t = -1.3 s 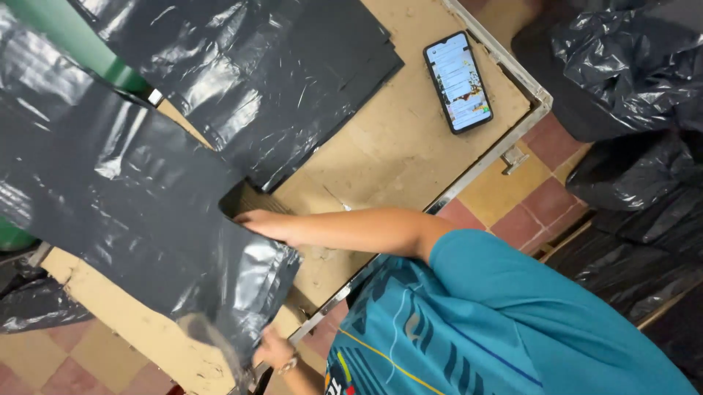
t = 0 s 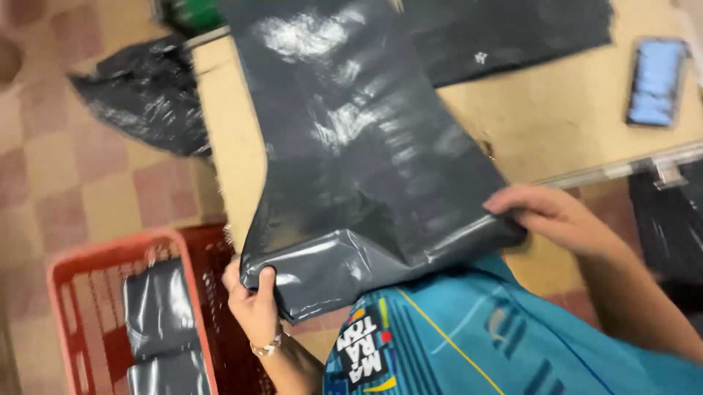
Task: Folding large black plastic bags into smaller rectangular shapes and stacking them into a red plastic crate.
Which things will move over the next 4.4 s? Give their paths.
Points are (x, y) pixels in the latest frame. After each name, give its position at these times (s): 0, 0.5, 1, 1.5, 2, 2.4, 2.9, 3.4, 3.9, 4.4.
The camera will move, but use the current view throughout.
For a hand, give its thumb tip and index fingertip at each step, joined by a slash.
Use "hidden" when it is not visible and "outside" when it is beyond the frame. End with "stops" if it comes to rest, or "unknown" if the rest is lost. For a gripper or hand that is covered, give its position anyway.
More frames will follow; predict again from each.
black plastic bag: (357, 154) (326, 82) (316, 68) (319, 56) (327, 60) (331, 90) (328, 105) (348, 151) (365, 137) (325, 145)
left hand: (268, 264)/(258, 253) (187, 97)/(218, 92) (279, 169)/(264, 185) (314, 113)/(291, 101) (335, 81)/(325, 66) (229, 91)/(272, 92) (295, 173)/(273, 148) (346, 201)/(343, 203) (319, 143)/(309, 151) (395, 91)/(395, 73)
right hand: (513, 209)/(493, 206) outside/(406, 1) (391, 66)/(394, 60) (377, 17)/(390, 5) outside (382, 56)/(381, 61) (416, 129)/(403, 119) (366, 223)/(359, 209) (399, 149)/(407, 158) (568, 21)/(574, 14)

